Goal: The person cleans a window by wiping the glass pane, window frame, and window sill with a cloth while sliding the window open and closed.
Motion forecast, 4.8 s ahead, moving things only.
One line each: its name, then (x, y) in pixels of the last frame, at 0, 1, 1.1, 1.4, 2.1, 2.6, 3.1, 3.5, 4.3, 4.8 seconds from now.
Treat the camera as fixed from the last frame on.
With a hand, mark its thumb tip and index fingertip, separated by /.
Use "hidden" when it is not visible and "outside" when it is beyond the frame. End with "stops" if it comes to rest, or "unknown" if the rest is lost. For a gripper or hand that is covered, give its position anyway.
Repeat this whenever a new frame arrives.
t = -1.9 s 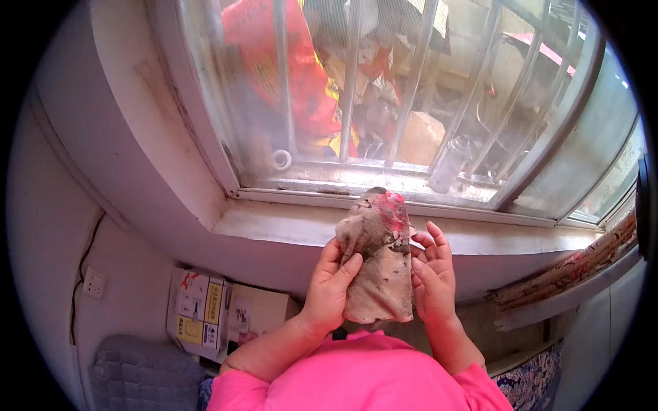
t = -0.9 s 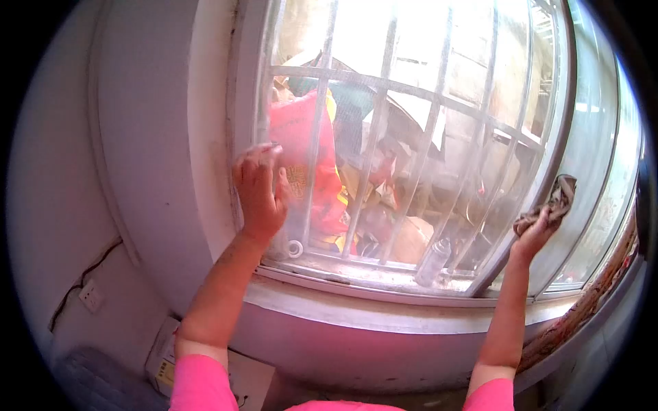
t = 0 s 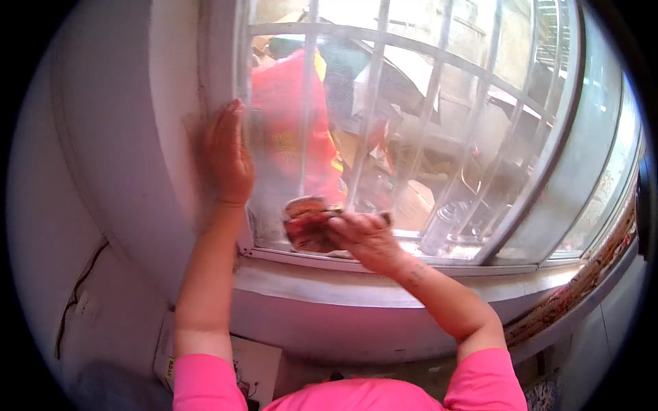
brown and pink cleaning cloth: (319, 225) (263, 239) (265, 238) (358, 254) (379, 255) (267, 245) (429, 266) (494, 261) (566, 87) (335, 176)
left hand: (237, 127)/(242, 105) (236, 135)/(244, 111) (237, 135)/(246, 112) (238, 131)/(246, 111) (239, 133)/(249, 114) (240, 134)/(251, 117) (243, 129)/(248, 111) (245, 130)/(251, 111) (238, 135)/(247, 117) (237, 136)/(246, 117)
right hand: (345, 243)/(328, 233) (277, 253)/(262, 244) (279, 255)/(264, 246) (370, 273)/(353, 261) (390, 271)/(375, 257) (284, 266)/(274, 255) (435, 281)/(421, 272) (493, 278)/(487, 268) (557, 94)/(564, 82) (364, 193)/(348, 182)

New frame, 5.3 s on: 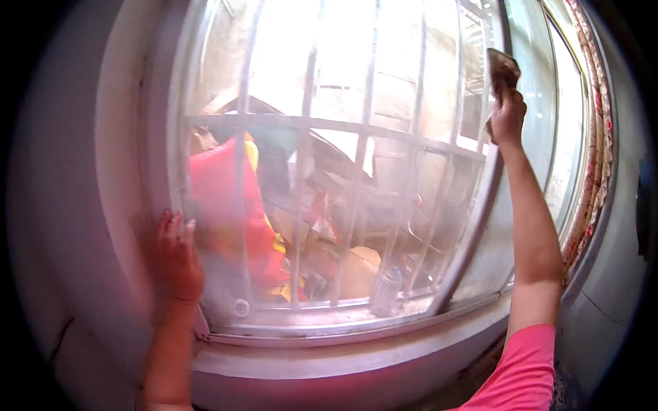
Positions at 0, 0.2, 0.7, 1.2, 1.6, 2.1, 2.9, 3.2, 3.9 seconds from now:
brown and pink cleaning cloth: (503, 80) (452, 13) (233, 30) (500, 44) outside outside (496, 36) (251, 10) (394, 48)
right hand: (496, 97)/(499, 80) (440, 31)/(440, 16) (266, 51)/(239, 36) (486, 46)/(490, 48) outside (458, 4)/(455, 0) (489, 53)/(492, 39) (267, 41)/(270, 34) (383, 94)/(382, 82)

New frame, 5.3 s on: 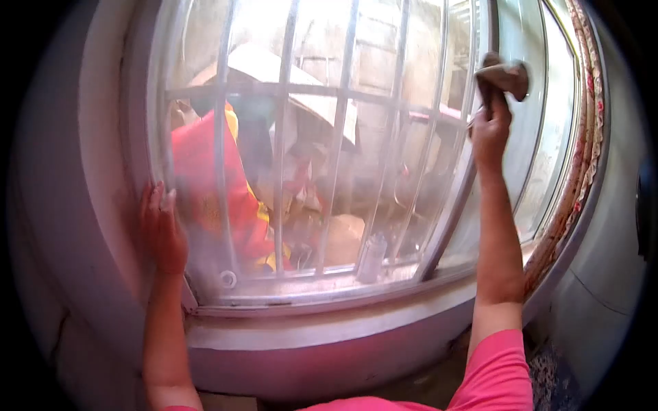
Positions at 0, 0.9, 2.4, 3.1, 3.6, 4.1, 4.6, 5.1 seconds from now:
brown and pink cleaning cloth: (500, 82) (491, 169) (416, 261) (376, 264) (300, 280) (205, 313) (246, 312) (378, 298)
right hand: (483, 109)/(491, 85) (478, 189)/(485, 170) (396, 275)/(405, 261) (359, 282)/(360, 280) (298, 299)/(298, 277) (223, 325)/(208, 315) (264, 325)/(256, 315) (397, 303)/(388, 299)

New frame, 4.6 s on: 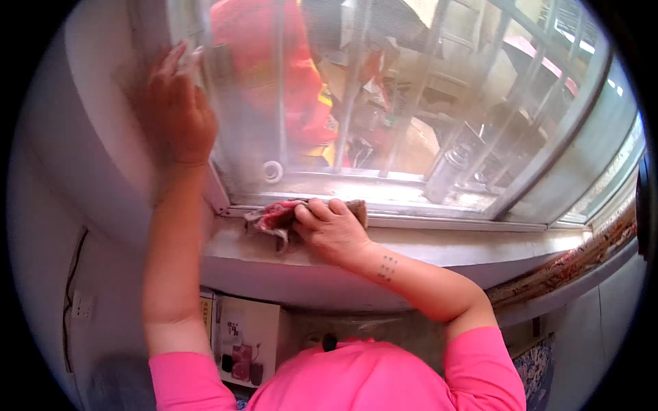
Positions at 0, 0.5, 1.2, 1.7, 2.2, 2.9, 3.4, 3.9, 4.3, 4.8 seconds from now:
brown and pink cleaning cloth: (290, 218) (448, 227) (485, 223) (436, 217) (280, 202) (349, 208) (428, 206) (460, 199) (509, 179) (580, 184)
right hand: (309, 237)/(302, 222) (466, 240)/(459, 232) (496, 235)/(491, 227) (449, 231)/(440, 220) (300, 222)/(288, 205) (371, 223)/(360, 211) (441, 223)/(440, 214) (471, 215)/(470, 207) (511, 198)/(516, 184) (568, 178)/(572, 176)

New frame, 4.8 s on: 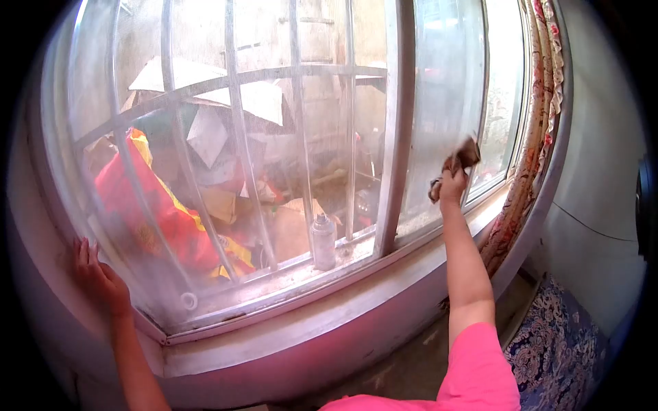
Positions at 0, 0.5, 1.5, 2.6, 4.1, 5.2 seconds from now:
brown and pink cleaning cloth: (460, 162) (462, 95) (463, 183) (419, 137) (457, 181) (474, 173)
left hand: (93, 261)/(91, 241) (93, 262)/(90, 243) (96, 261)/(87, 242) (94, 261)/(85, 243) (411, 166)/(414, 153) (414, 166)/(415, 147)
right hand: (443, 167)/(449, 162) (451, 94)/(451, 94) (450, 186)/(460, 175) (418, 164)/(416, 150) (462, 187)/(463, 180) (468, 181)/(471, 166)

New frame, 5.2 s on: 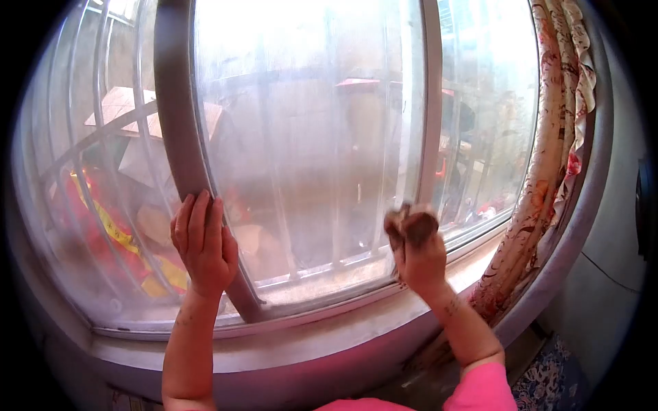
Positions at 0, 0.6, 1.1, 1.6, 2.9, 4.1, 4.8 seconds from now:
brown and pink cleaning cloth: (411, 228) outside (407, 59) (405, 62) outside (179, 281) (241, 313)
left hand: (221, 230)/(217, 200) (219, 230)/(218, 201) (219, 230)/(216, 202) (217, 232)/(218, 206) (223, 239)/(224, 212) (141, 275)/(125, 247) (146, 274)/(128, 247)
right hand: (398, 242)/(403, 217) (406, 21)/(412, 10) (413, 99)/(412, 78) (404, 100)/(404, 78) outside (193, 293)/(178, 274) (206, 315)/(226, 301)

